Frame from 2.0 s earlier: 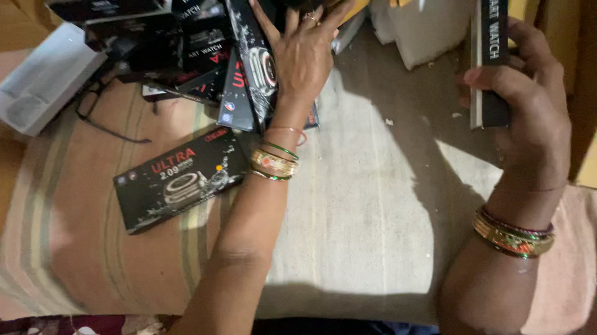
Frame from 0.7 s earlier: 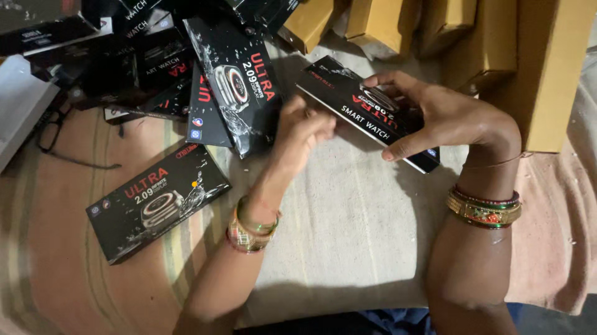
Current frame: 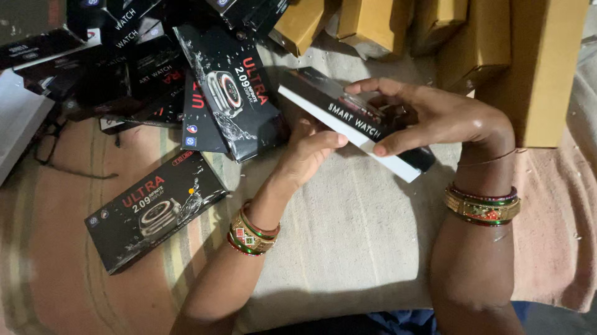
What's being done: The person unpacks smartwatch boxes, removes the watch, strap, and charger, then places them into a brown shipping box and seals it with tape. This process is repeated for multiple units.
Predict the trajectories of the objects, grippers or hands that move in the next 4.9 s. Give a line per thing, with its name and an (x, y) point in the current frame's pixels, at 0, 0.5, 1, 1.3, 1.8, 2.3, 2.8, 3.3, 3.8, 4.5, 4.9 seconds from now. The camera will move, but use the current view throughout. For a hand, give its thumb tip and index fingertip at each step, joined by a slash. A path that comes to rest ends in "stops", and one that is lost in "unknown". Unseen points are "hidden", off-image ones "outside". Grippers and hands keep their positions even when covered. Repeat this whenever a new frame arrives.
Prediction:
black smartwatch box (lid): (359, 114) (382, 75) (379, 95) (391, 94) (345, 108) stops
white plastic tray: (350, 137) (308, 121) (309, 107) (237, 119) (245, 122) (249, 126) (314, 136) (270, 134) (237, 132) (312, 149) (254, 134)
white charging cable: hidden hidden hidden (333, 104) (318, 117) (356, 73) (360, 90) (287, 114) (248, 110) (313, 108) (271, 110)
long black watch strap: hidden (298, 128) (312, 132) (321, 134) (321, 134) (321, 134) hidden hidden hidden (278, 125) (232, 127)
black watch strap with buckle: hidden (315, 152) (340, 145) (356, 141) stops
silver smartwatch body: hidden (356, 157) (322, 151) (302, 148) (302, 148) (302, 148) hidden hidden hidden hidden hidden
white paper manual: hidden (328, 89) (311, 97) (301, 102) stops
left hand: (337, 139)/(343, 116) (287, 115)/(308, 95) (332, 101)/(248, 43) (210, 120)/(257, 71) (196, 97)/(277, 69) (203, 114)/(274, 71) (272, 116)/(301, 93) (214, 108)/(271, 73) (170, 110)/(227, 72) (255, 113)/(283, 111) (187, 111)/(242, 78)
right hand: (375, 157)/(349, 92) (389, 129)/(371, 56) (382, 141)/(386, 76) (390, 132)/(391, 59) (337, 126)/(324, 117) (366, 87)/(365, 85) (363, 92)/(361, 84) (360, 78)/(367, 81) (328, 139)/(336, 103) (293, 147)/(298, 135) (338, 105)/(341, 98)

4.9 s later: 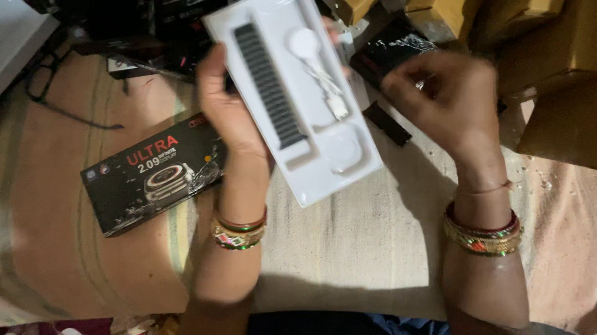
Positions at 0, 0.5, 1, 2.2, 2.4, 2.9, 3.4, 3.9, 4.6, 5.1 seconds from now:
white plastic tray: (294, 98) (314, 104) (359, 126) (279, 94) (301, 100) (323, 109) (321, 109) (319, 109) (304, 95) (300, 96)
white charging cable: (317, 73) (336, 85) (369, 81) (300, 67) (324, 80) (345, 91) (343, 92) (340, 92) (320, 70) (320, 72)
long black watch strap: (269, 86) (291, 94) (330, 82) (234, 64) (261, 69) (286, 73) (285, 73) (282, 75) (263, 78) (260, 75)
black watch strap with buckle: (387, 124) (367, 125) (342, 127) (267, 114) (290, 121) (308, 129) (306, 129) (305, 131) (303, 121) (299, 122)
silver smartwatch body: hidden hidden hidden (382, 77) (431, 48) (440, 46) (452, 73) (439, 61) (377, 122) (366, 136)
left hand: (220, 56)/(293, 25) (253, 59)/(322, 32) (307, 73)/(338, 70) (196, 49)/(270, 13) (229, 49)/(303, 21) (259, 53)/(332, 35) (256, 56)/(328, 35) (254, 59)/(324, 35) (233, 71)/(283, 29) (229, 68)/(284, 24)
right hand: (389, 80)/(393, 72) (401, 97)/(405, 83) (355, 119)/(363, 102) (393, 61)/(380, 47) (533, 10)/(428, 15) (518, 15)/(428, 20) (520, 20)/(437, 57) (497, 3)/(435, 34) (380, 112)/(379, 98) (367, 126)/(373, 111)

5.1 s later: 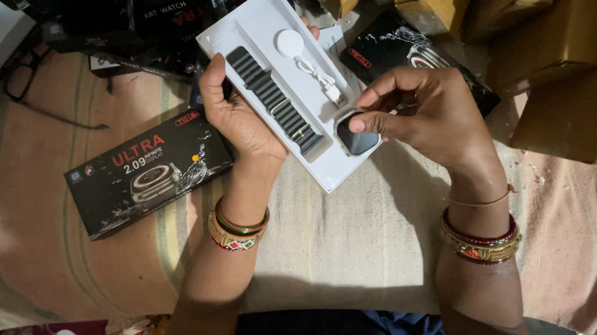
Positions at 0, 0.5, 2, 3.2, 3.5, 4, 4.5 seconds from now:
black smartwatch box (lid): (412, 58) (412, 58) (409, 73) (361, 104) (463, 92) (530, 54) outside
white plastic tray: (290, 91) (246, 74) (316, 103) hidden hidden hidden hidden
white charging cable: (310, 67) (265, 48) (335, 85) hidden hidden hidden hidden
long black watch strap: (248, 71) (200, 60) hidden hidden hidden hidden hidden
black watch strap with buckle: (289, 118) (250, 106) (310, 144) hidden hidden hidden hidden
silver smartwatch body: (358, 131) (318, 110) (367, 150) hidden hidden hidden hidden
white paper manual: (334, 47) (340, 64) (311, 104) hidden hidden hidden hidden
brown shipping box: (338, 7) (338, 7) (338, 7) (338, 7) (338, 7) outside (456, 41)
left hand: (216, 63)/(271, 18) (153, 49)/outside (251, 60)/(293, 36) (313, 46)/(338, 40) (350, 33)/(357, 25) outside (344, 59)/(331, 20)
right hand: (358, 121)/(364, 105) (342, 105)/(350, 72) (402, 119)/(429, 59) (392, 96)/(390, 66) (463, 66)/(444, 58) (555, 24)/(526, 11) outside/(586, 60)

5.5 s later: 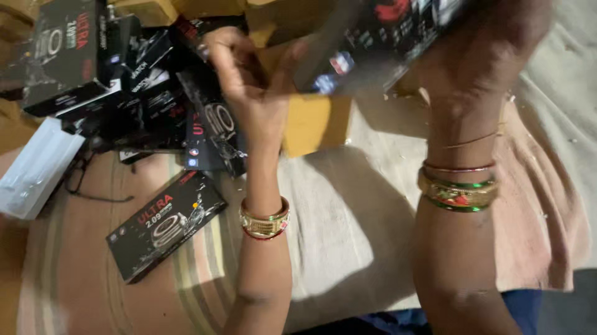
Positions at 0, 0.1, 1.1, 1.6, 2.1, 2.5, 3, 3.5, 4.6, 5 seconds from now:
black smartwatch box (lid): (382, 42) (357, 16) (333, 37) (319, 45) (309, 52) (291, 53) (285, 55) (286, 51) hidden hidden
brown shipping box: (312, 112) (329, 101) (321, 103) (322, 100) (320, 99) (311, 99) (301, 99) (302, 96) stops
left hand: (301, 55)/(257, 44) (313, 59)/(275, 40) (240, 68)/(274, 53) (240, 59)/(263, 47) (246, 61)/(253, 49) (235, 66)/(247, 58) (247, 62)/(252, 52) (239, 53)/(232, 44) (271, 64)/(258, 56) (277, 68)/(255, 53)
right hand: outside/(487, 10) outside (457, 0)/outside outside (412, 8)/(406, 3) (372, 13)/(369, 14) (325, 39)/(336, 43) (331, 34)/(336, 41) (320, 43)/(321, 27) (315, 70)/(321, 33)

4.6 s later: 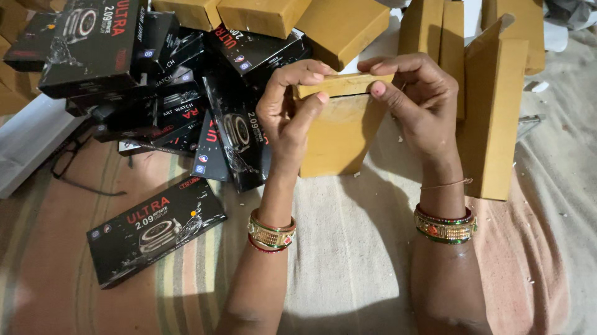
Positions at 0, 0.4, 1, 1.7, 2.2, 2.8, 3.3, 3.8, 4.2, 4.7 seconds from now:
tall brown cardboard box: (493, 114) (493, 114) (493, 114) (504, 23) (394, 41) (394, 41) hidden hidden hidden hidden
strip of clear tape: hidden hidden hidden hidden hidden hidden hidden (532, 104) (545, 113) (511, 144)
left hand: (323, 95)/(315, 86) (329, 101)/(312, 83) (331, 93)/(306, 90) (345, 105)/(321, 95) (344, 101)/(322, 92) (342, 100)/(320, 92) (347, 99)/(322, 91) (347, 98)/(324, 90) (347, 96)/(323, 87) (341, 99)/(319, 89)
right hand: (375, 86)/(379, 73) (363, 109)/(377, 78) (393, 111)/(428, 72) (508, 20)/(523, 11) (524, 97)/(538, 87) (522, 104)/(524, 113) (547, 113)/(542, 112) (549, 114)/(550, 119) (572, 127)/(560, 137) (511, 141)/(516, 146)

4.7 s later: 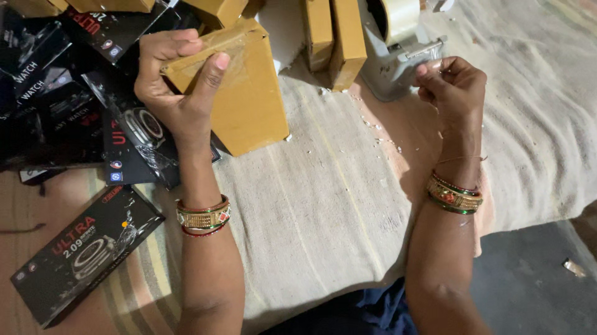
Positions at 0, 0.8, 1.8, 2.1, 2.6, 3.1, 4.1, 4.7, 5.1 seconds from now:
brown shipping box: (238, 91) (267, 103) (276, 117) (273, 114) (277, 117) (286, 120) (289, 109) (335, 69) (347, 56)
strip of clear tape: (422, 67) (386, 30) (265, 61) (259, 61) (266, 66) (279, 71) (272, 57) hidden hidden
left hand: (223, 56)/(193, 50) (253, 73)/(226, 49) (278, 80)/(253, 63) (250, 60)/(239, 59) (277, 78)/(256, 63) (280, 80)/(261, 70) (229, 64)/(244, 46) (294, 108)/(283, 71) (262, 83)/(247, 40)
right hand: (421, 64)/(426, 68) (405, 31)/(417, 25) (287, 81)/(291, 59) (276, 90)/(276, 64) (276, 65)/(283, 55) unknown

